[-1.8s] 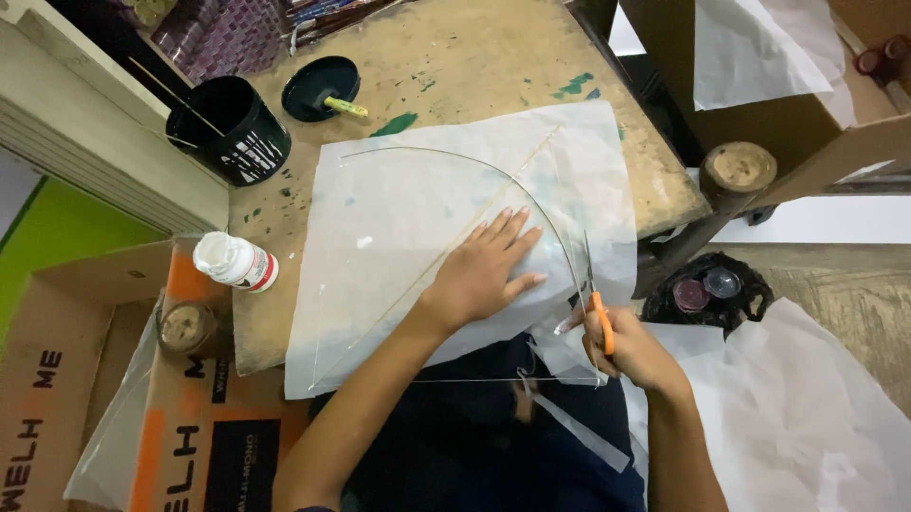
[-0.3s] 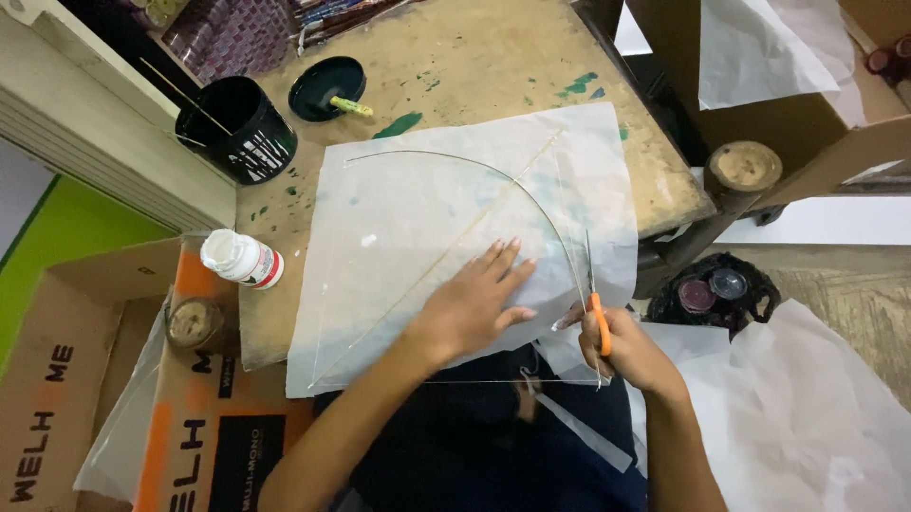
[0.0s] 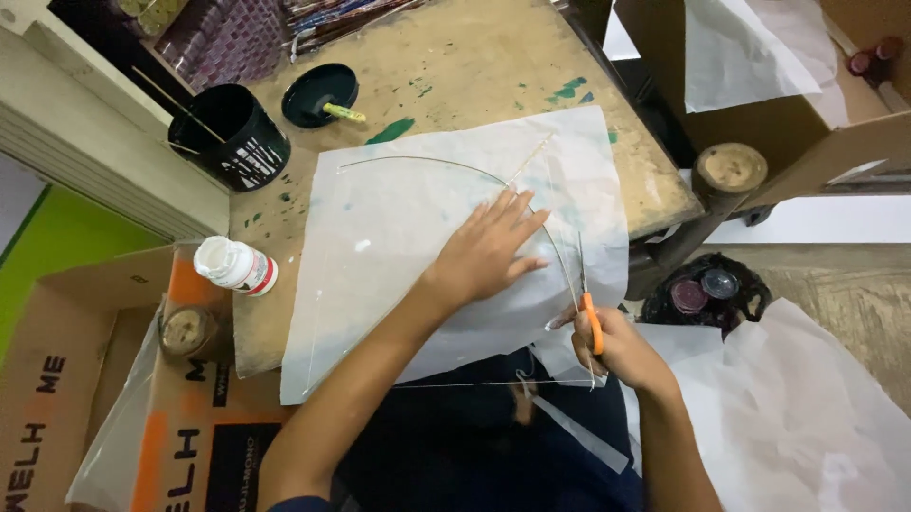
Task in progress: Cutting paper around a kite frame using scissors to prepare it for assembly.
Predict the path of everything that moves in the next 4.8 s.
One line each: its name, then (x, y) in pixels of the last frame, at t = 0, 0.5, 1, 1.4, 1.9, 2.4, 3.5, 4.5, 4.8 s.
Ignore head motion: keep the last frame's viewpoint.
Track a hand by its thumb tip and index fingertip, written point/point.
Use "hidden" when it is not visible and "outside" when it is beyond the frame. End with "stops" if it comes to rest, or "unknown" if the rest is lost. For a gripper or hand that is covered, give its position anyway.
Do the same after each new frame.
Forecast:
white paper kite with bamboo frame: (453, 253) (452, 253) (450, 253) (449, 257) (447, 268) (449, 269) (448, 270) stops
left hand: (546, 262)/(547, 213) (530, 234)/(542, 215) (533, 242)/(538, 220) (534, 238)/(539, 208) (534, 255)/(541, 218) (542, 265)/(537, 218) (537, 272)/(532, 216) (537, 275)/(531, 215) (537, 279)/(531, 220)
right hand: (571, 310)/(584, 347) (571, 311)/(578, 352) (576, 323)/(572, 354) (578, 326)/(553, 339) (574, 335)/(562, 357) (566, 332)/(571, 366) (576, 325)/(588, 356) (570, 325)/(585, 361) (573, 320)/(583, 353)

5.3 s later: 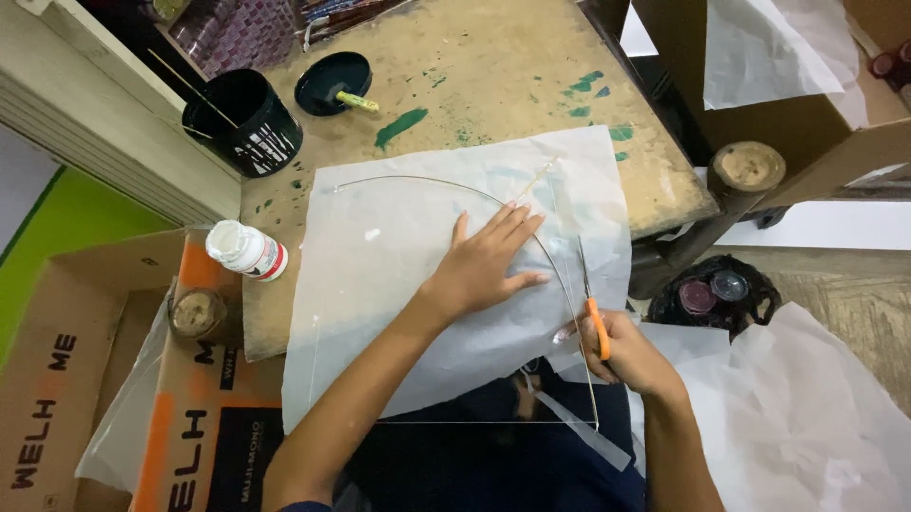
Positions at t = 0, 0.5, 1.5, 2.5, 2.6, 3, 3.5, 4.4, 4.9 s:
white paper kite with bamboo frame: (454, 270) (454, 272) (452, 277) (450, 283) (451, 282) (451, 287) stops
left hand: (547, 277)/(542, 219) (547, 281)/(542, 222) (540, 304)/(550, 229) (529, 310)/(537, 227) (526, 307)/(537, 226) (529, 307)/(540, 231) (536, 289)/(533, 235) (528, 278)/(526, 233) (533, 282)/(527, 234)

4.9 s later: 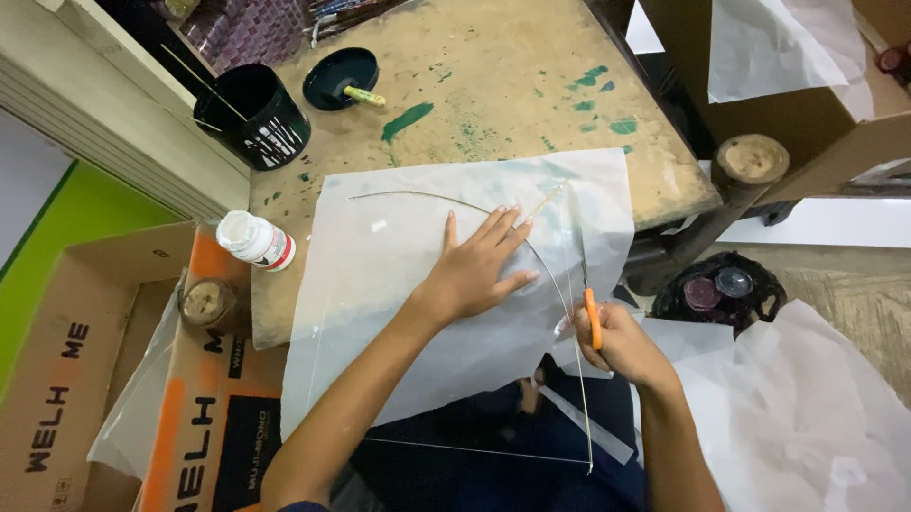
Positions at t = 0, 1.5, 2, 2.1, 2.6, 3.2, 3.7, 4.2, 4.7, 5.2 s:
white paper kite with bamboo frame: (455, 282) (453, 289) (453, 288) (452, 288) (450, 288) (448, 294) (449, 295) stops
left hand: (537, 273)/(531, 227) (541, 289)/(538, 240) (530, 270)/(530, 228) (530, 270)/(533, 229) (532, 278)/(533, 235) (532, 289)/(534, 241) (534, 296)/(533, 245) (531, 296)/(534, 246) (538, 291)/(538, 240) (535, 304)/(533, 252)

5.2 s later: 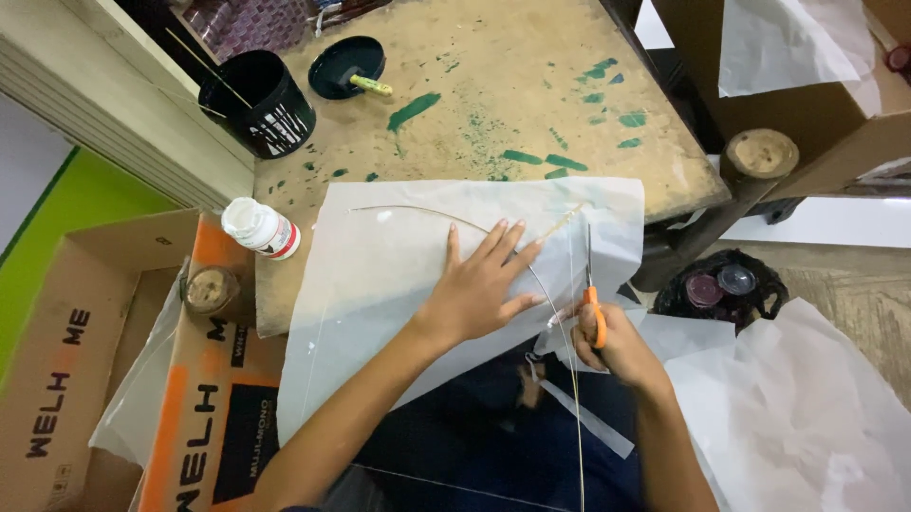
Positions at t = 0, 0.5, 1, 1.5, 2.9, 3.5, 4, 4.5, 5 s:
left hand: (541, 298)/(539, 246) (535, 307)/(541, 248) (538, 286)/(548, 248) (544, 283)/(546, 243) (546, 283)/(545, 243) (549, 284)/(546, 244) (544, 300)/(544, 253) (524, 314)/(541, 256) (530, 314)/(542, 259)
right hand: (582, 299)/(591, 337) (577, 303)/(593, 341) (572, 314)/(583, 341) (574, 303)/(587, 339) (568, 307)/(581, 333) (570, 298)/(576, 332) (565, 310)/(577, 340) stops

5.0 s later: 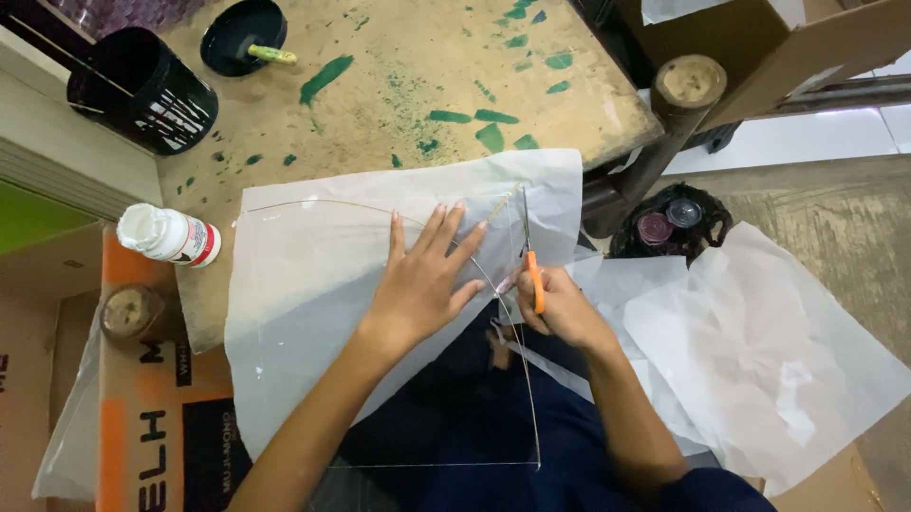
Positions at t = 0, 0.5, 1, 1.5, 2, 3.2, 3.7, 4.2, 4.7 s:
orange-handled scissors: (531, 255) (533, 246) (535, 246) (536, 245) (533, 242) (532, 238) (530, 233) (531, 225) (533, 213)
left hand: (480, 284)/(485, 226) (477, 282)/(483, 228) (477, 283)/(484, 230) (470, 288)/(484, 228) (473, 278)/(483, 229) (487, 264)/(487, 216) stops
right hand: (510, 275)/(534, 307) (513, 265)/(533, 296) (517, 262)/(529, 295) (523, 262)/(507, 282) (519, 260)/(507, 280) (516, 256)/(536, 282) (516, 250)/(530, 278) (517, 243)/(522, 270) (529, 229)/(527, 261)

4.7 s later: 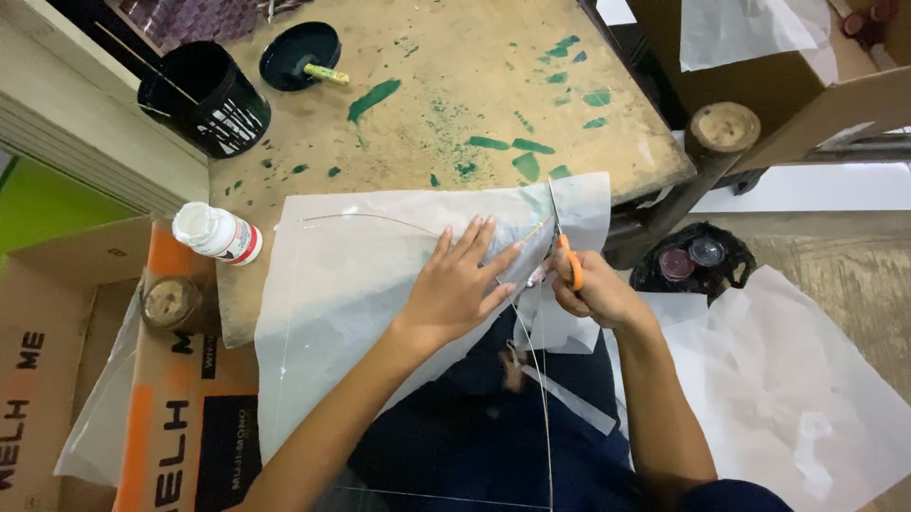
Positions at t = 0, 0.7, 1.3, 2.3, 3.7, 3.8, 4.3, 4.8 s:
orange-handled scissors: (562, 239) (567, 226) (569, 215) (610, 230) (552, 270) (548, 278) (585, 224) (613, 151)
white paper kite with bamboo frame: (414, 300) (413, 295) (414, 295) (414, 301) (389, 298) (389, 298) (415, 251) (470, 158)
left hand: (513, 286)/(520, 246) (513, 287)/(520, 246) (513, 289)/(521, 249) (509, 243)/(511, 208) (476, 242)/(481, 218) (476, 244)/(481, 220) (442, 227)/(447, 201) (425, 215)/(418, 188)
right hand: (557, 254)/(553, 285) (571, 219)/(572, 282) (568, 204)/(575, 253) (579, 259)/(566, 246) (503, 301)/(523, 249) (500, 313)/(516, 258) (523, 238)/(545, 207) (567, 162)/(586, 139)

